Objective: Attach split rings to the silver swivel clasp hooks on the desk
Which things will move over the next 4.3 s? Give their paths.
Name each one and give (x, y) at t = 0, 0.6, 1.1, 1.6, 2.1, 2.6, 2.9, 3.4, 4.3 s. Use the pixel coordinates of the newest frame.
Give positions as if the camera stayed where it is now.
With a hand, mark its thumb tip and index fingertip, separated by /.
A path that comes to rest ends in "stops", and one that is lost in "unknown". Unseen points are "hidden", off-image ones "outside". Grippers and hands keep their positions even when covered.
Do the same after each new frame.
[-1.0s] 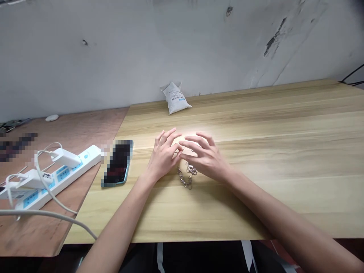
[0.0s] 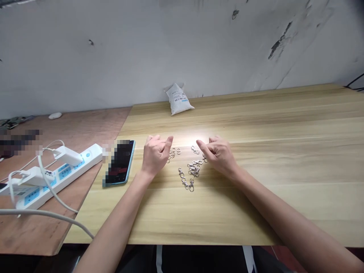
left hand: (172, 139)/(159, 157) (178, 142)/(171, 150) (163, 136)/(157, 145) (122, 139)/(122, 148) (188, 149)/(187, 150) (188, 149)/(188, 152) (188, 148)/(187, 150) stops
right hand: (199, 143)/(217, 158) (195, 144)/(199, 146) (201, 147)/(202, 152) (199, 147)/(201, 153) (197, 156)/(198, 154) (197, 151)/(190, 152) (197, 151)/(191, 148) (193, 147)/(192, 153) (192, 151)/(188, 157)

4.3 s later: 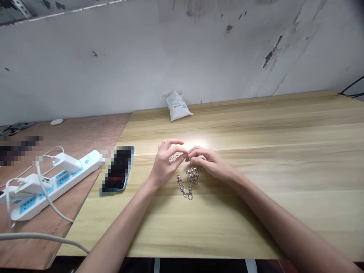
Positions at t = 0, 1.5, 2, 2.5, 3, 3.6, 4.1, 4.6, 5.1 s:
left hand: (186, 155)/(188, 155) (182, 153)/(182, 155) (184, 156)/(187, 158) (186, 159)/(187, 160) (184, 157)/(185, 159) (183, 160)/(184, 162) (182, 157)/(183, 159) (184, 156)/(186, 157) (184, 155)/(182, 152)
right hand: (191, 158)/(187, 164) (190, 158)/(185, 158) (189, 163)/(183, 159) (191, 162)/(193, 162) (191, 156)/(191, 158) (197, 153)/(195, 157) (192, 158)/(189, 159) (192, 159)/(191, 160) (193, 159)/(192, 162)

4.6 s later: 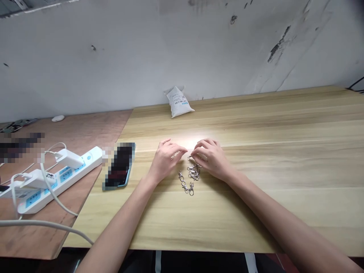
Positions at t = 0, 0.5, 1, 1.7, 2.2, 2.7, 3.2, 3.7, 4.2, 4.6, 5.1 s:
silver swivel clasp hook: (191, 157) (190, 157) (190, 153) (189, 153) (189, 151) (187, 156) (189, 153) (188, 153) (192, 147) stops
small metal split ring: (185, 153) (186, 153) (186, 153) (186, 153) (186, 151) (187, 152) (188, 152) (187, 153) (190, 144) stops
left hand: (185, 153)/(187, 154) (185, 152)/(183, 149) (185, 154)/(185, 154) (185, 153)/(184, 154) (184, 153)/(183, 155) (187, 155)/(186, 156) (187, 153)/(186, 154) (186, 154)/(185, 155) (177, 153)/(178, 150) (179, 154)/(179, 156) (181, 154)/(181, 156)
right hand: (193, 155)/(192, 157) (194, 156)/(193, 158) (194, 153)/(193, 155) (194, 152)/(192, 153) (196, 151)/(194, 153) (196, 151)/(193, 149) (191, 154)/(187, 155) (191, 155)/(187, 156) (199, 150)/(195, 149) (204, 160)/(204, 161) (202, 160)/(203, 160)

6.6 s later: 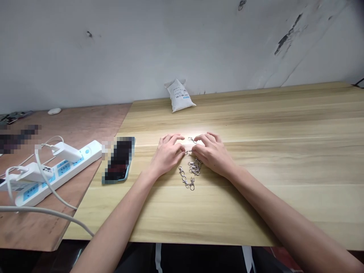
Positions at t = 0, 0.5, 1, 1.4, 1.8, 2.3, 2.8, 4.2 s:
silver swivel clasp hook: (191, 152) (190, 152) (190, 151) (189, 151) (192, 147) (190, 147) (191, 146) (199, 137)
small metal split ring: (186, 152) (186, 152) (186, 152) (186, 152) (189, 147) (188, 146) (189, 146) (200, 136)
right hand: (194, 149)/(195, 152) (195, 149)/(195, 153) (196, 149)/(195, 153) (195, 149)/(195, 153) (195, 147)/(194, 151) (193, 148)/(192, 150) (192, 148)/(192, 150) (199, 156)/(199, 159)

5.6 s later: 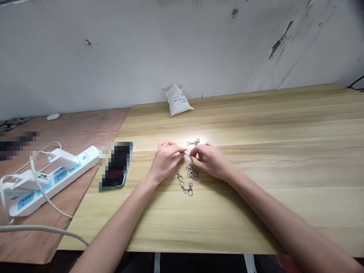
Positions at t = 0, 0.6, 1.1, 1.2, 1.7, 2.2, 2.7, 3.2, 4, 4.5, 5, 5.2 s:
small metal split ring: (185, 152) (185, 154) (188, 159) (190, 162) (191, 162) (185, 156) stops
left hand: (184, 154)/(187, 153) (183, 154)/(188, 153) (187, 160)/(189, 159) (190, 163)/(192, 161) (191, 162)/(189, 164) (184, 156)/(183, 158) (182, 155)/(180, 159) stops
right hand: (193, 157)/(193, 159) (191, 154)/(185, 155) (193, 153)/(189, 153) (194, 151)/(190, 152) (194, 151)/(189, 152) (194, 155)/(194, 157) (194, 153)/(192, 155) stops

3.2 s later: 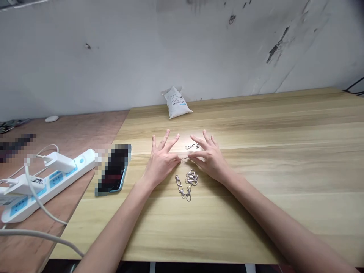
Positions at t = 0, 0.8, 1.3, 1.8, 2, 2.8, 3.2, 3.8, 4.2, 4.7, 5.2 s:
left hand: (180, 159)/(179, 162) (181, 160)/(178, 163) (180, 160)/(178, 163) (180, 160)/(177, 164) (180, 160)/(177, 164) (181, 160)/(179, 164) (181, 159)/(181, 159) (179, 155)/(179, 160) (181, 158)/(181, 159) (182, 155)/(183, 156) (178, 157)/(178, 161)

